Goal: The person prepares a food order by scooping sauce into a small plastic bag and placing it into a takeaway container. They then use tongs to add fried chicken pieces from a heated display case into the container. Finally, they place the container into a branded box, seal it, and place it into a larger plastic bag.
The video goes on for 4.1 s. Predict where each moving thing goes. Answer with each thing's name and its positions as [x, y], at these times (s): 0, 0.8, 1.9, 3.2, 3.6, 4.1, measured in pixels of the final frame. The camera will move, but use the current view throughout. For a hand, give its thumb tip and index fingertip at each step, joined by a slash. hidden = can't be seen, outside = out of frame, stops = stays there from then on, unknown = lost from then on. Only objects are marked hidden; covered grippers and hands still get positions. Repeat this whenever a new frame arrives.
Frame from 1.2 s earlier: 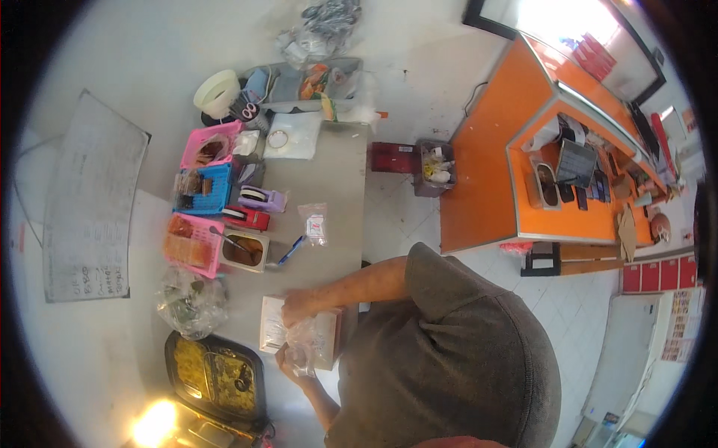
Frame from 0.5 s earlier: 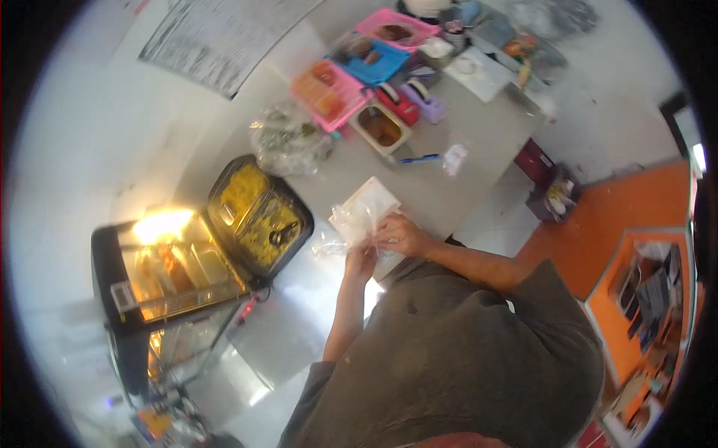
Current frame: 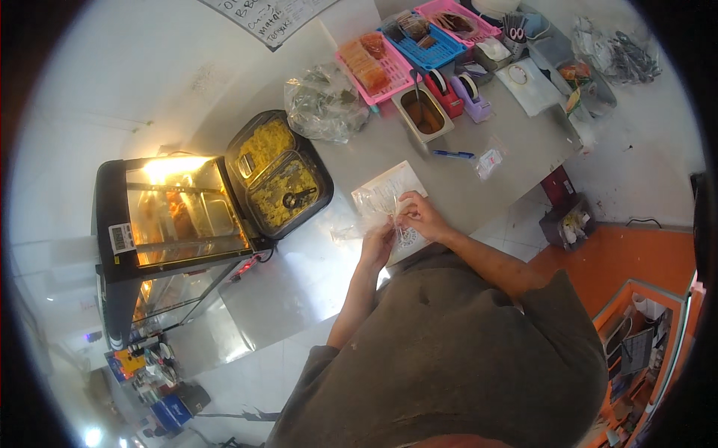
clear plastic bag: [374, 214] [395, 225] [395, 232] stops
left hand: [389, 223]/[392, 217] [400, 231]/[399, 226] [372, 229]/[329, 221] [600, 423]/[606, 417] [596, 380]/[600, 372] [644, 318]/[648, 309]
right hand: [400, 218]/[399, 204] [404, 216]/[402, 208] [505, 263]/[506, 247] [620, 382]/[622, 381] [609, 386]/[614, 383] [623, 375]/[628, 373]

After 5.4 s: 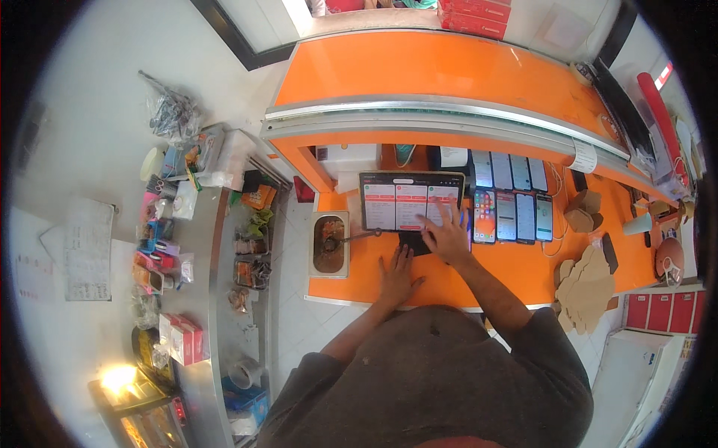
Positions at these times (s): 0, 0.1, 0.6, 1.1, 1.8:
right hand: [427, 231]/[421, 215] [432, 221]/[427, 204] [433, 223]/[427, 209] [434, 219]/[427, 204] [463, 184]/[464, 171]

